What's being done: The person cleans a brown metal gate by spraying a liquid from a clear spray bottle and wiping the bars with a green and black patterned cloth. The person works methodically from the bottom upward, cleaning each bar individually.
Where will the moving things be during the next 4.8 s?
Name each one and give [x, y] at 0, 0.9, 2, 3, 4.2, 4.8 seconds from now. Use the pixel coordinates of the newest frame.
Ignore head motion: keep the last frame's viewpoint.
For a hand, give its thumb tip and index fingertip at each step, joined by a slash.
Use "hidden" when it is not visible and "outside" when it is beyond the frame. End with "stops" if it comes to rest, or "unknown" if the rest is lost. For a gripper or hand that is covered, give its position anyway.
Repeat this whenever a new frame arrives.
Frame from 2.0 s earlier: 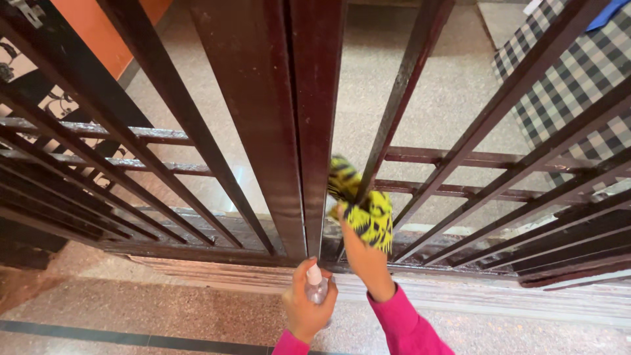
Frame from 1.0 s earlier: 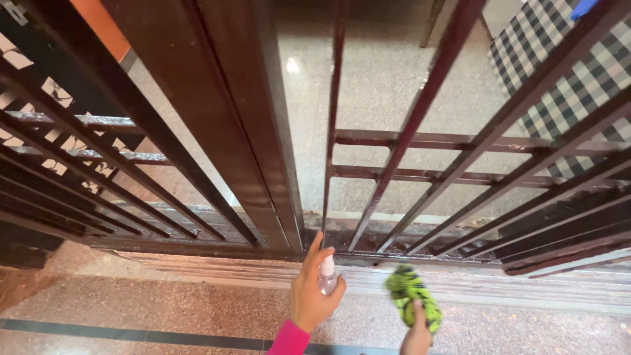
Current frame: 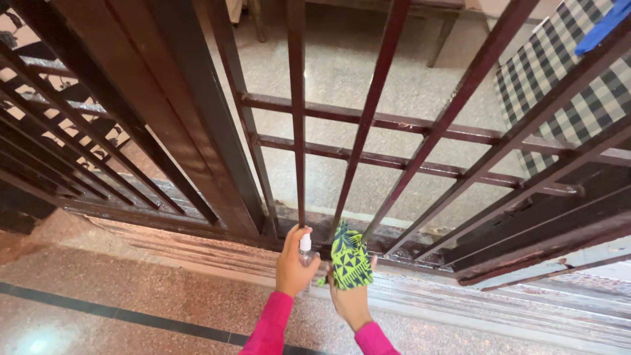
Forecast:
small clear spray bottle: [307, 251] [308, 251] [355, 273] [355, 266] [355, 266] [344, 262]
green and black patterned cloth: [350, 258] [369, 242] [401, 257] [425, 295] [438, 268] [372, 244]
left hand: [316, 255]/[308, 229] [316, 256]/[308, 228] [361, 281]/[362, 256] [361, 277]/[365, 248] [360, 270]/[359, 246] [352, 270]/[352, 242]
right hand: [329, 268]/[337, 251] [341, 256]/[352, 246] [380, 272]/[385, 254] [432, 303]/[428, 297] [413, 271]/[419, 259] [359, 255]/[362, 251]

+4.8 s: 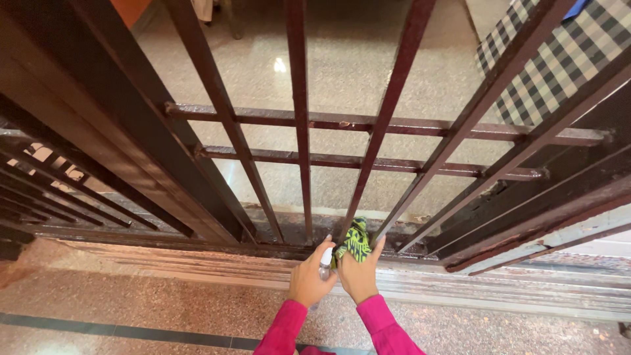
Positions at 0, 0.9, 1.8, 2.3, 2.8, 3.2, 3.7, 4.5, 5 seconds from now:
small clear spray bottle: [324, 264] [326, 264] [325, 266] [324, 265] [323, 265] [324, 265] [315, 261] [287, 263] [288, 260]
green and black patterned cloth: [354, 243] [384, 243] [416, 248] [404, 283] [390, 243] [359, 254] [360, 247] [330, 248] [337, 275]
left hand: [333, 272]/[332, 243] [333, 271]/[332, 243] [333, 272]/[331, 245] [333, 270]/[329, 244] [332, 272]/[329, 243] [332, 275]/[331, 244] [321, 264]/[319, 241] [293, 268]/[289, 245] [294, 269]/[294, 241]
right hand: [341, 256]/[344, 251] [365, 255]/[373, 237] [391, 263]/[399, 260] [383, 282]/[393, 269] [367, 263]/[369, 253] [344, 263]/[348, 250] [340, 261]/[345, 254] [313, 261]/[318, 254] [328, 288]/[325, 278]

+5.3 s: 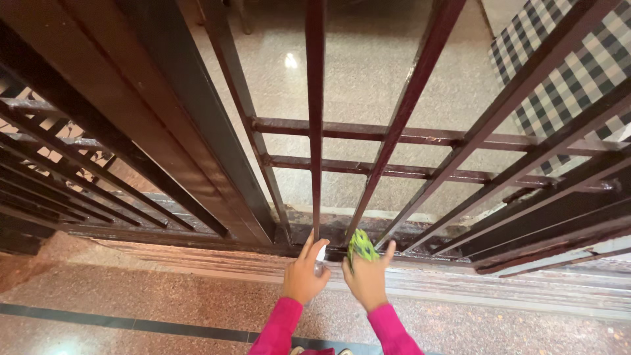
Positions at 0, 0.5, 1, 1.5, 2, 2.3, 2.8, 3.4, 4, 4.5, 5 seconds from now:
small clear spray bottle: [319, 260] [317, 261] [309, 261] [320, 267] [329, 258] [313, 268] [311, 274] [290, 271] [298, 262] [290, 263] [286, 266]
green and black patterned cloth: [362, 248] [367, 280] [343, 232] [367, 284] [373, 285] [341, 242] [349, 272] [310, 240] [335, 278] [320, 255] [308, 245]
left hand: [323, 270]/[325, 242] [324, 269]/[323, 241] [318, 272]/[313, 241] [325, 271]/[328, 249] [332, 263]/[337, 242] [318, 269]/[317, 250] [316, 273]/[313, 257] [301, 270]/[291, 250] [308, 265]/[301, 242] [299, 264]/[290, 242] [299, 268]/[286, 243]
right hand: [345, 257]/[348, 256] [357, 283]/[357, 277] [325, 250]/[331, 251] [353, 289]/[354, 300] [358, 286]/[358, 288] [330, 260]/[333, 252] [339, 282]/[337, 272] [307, 258]/[303, 243] [333, 297]/[331, 289] [317, 274]/[317, 271] [305, 267]/[303, 264]

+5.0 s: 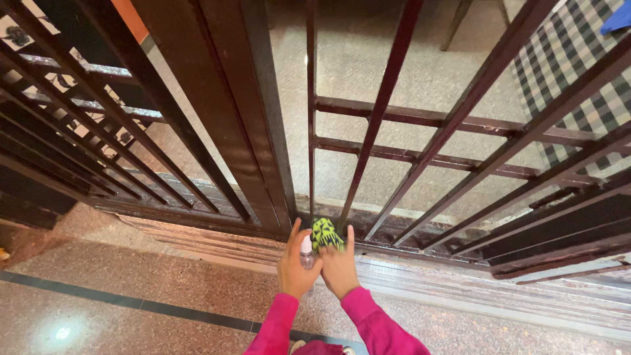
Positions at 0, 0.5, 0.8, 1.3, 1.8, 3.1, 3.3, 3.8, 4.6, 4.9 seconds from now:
small clear spray bottle: [307, 253] [319, 256] [317, 257] [319, 265] [355, 257] [350, 253] [350, 260] [381, 267] [376, 262] [377, 262]
green and black patterned cloth: [326, 236] [371, 251] [358, 221] [363, 263] [381, 226] [404, 244] [406, 268] [428, 235] [472, 264] [463, 240]
left hand: [319, 257]/[308, 231] [329, 263]/[324, 235] [326, 264]/[321, 235] [328, 268]/[322, 244] [362, 265]/[363, 237] [357, 261]/[354, 232] [354, 265]/[353, 238] [383, 277]/[394, 252] [380, 274]/[387, 246] [380, 274]/[388, 246]
right hand: [322, 258]/[320, 254] [353, 263]/[354, 256] [342, 242]/[348, 226] [358, 268]/[358, 262] [371, 248]/[371, 235] [391, 257]/[394, 247] [407, 276]/[403, 275] [417, 250]/[421, 233] [440, 266]/[448, 266] [445, 257]/[449, 244]

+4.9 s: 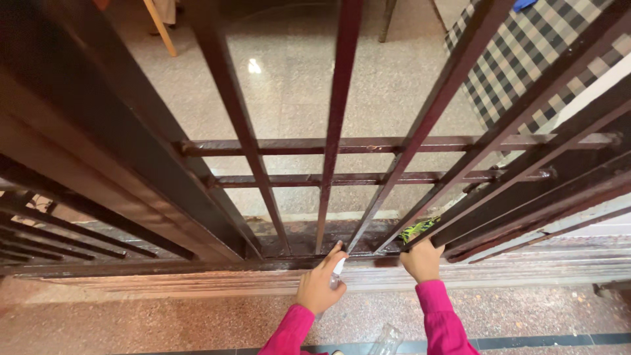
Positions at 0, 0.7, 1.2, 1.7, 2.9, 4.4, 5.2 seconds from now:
small clear spray bottle: [336, 273] [342, 275] [340, 277] [319, 290] [289, 283] [282, 287] [305, 271]
green and black patterned cloth: [418, 231] [409, 274] [396, 237] [370, 247] [341, 269] [311, 278] [391, 260]
left hand: [342, 285]/[345, 256] [345, 288]/[350, 259] [343, 291]/[349, 261] [322, 298]/[327, 275] [296, 294]/[294, 264] [291, 285]/[284, 265] [313, 280]/[311, 251]
right hand: [405, 251]/[406, 237] [403, 273]/[401, 268] [380, 257]/[382, 247] [356, 263]/[361, 260] [331, 283]/[331, 267] [312, 289]/[311, 275] [432, 260]/[402, 241]

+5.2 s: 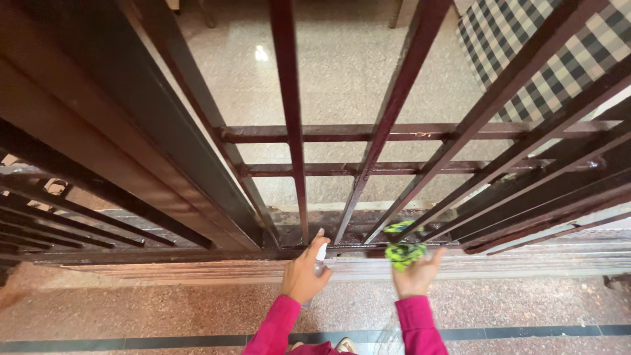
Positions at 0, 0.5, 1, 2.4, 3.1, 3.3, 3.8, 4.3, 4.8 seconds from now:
small clear spray bottle: [319, 259] [316, 258] [316, 257] [317, 258] [317, 259] [318, 259] [320, 260] [313, 281] [301, 278]
green and black patterned cloth: [404, 249] [408, 261] [392, 261] [360, 262] [348, 261] [371, 264] [361, 250] [386, 259] [325, 264]
left hand: [327, 269]/[326, 240] [325, 266]/[321, 237] [323, 264]/[321, 236] [325, 266]/[321, 237] [324, 267]/[321, 239] [325, 269]/[321, 240] [328, 270]/[325, 241] [318, 282]/[316, 267] [310, 277]/[300, 259]
right hand: [447, 250]/[415, 231] [430, 258]/[417, 246] [419, 257]/[402, 246] [396, 250]/[360, 242] [387, 249]/[350, 242] [419, 264]/[379, 250] [402, 245]/[367, 235] [428, 259]/[394, 241] [364, 252]/[326, 249]

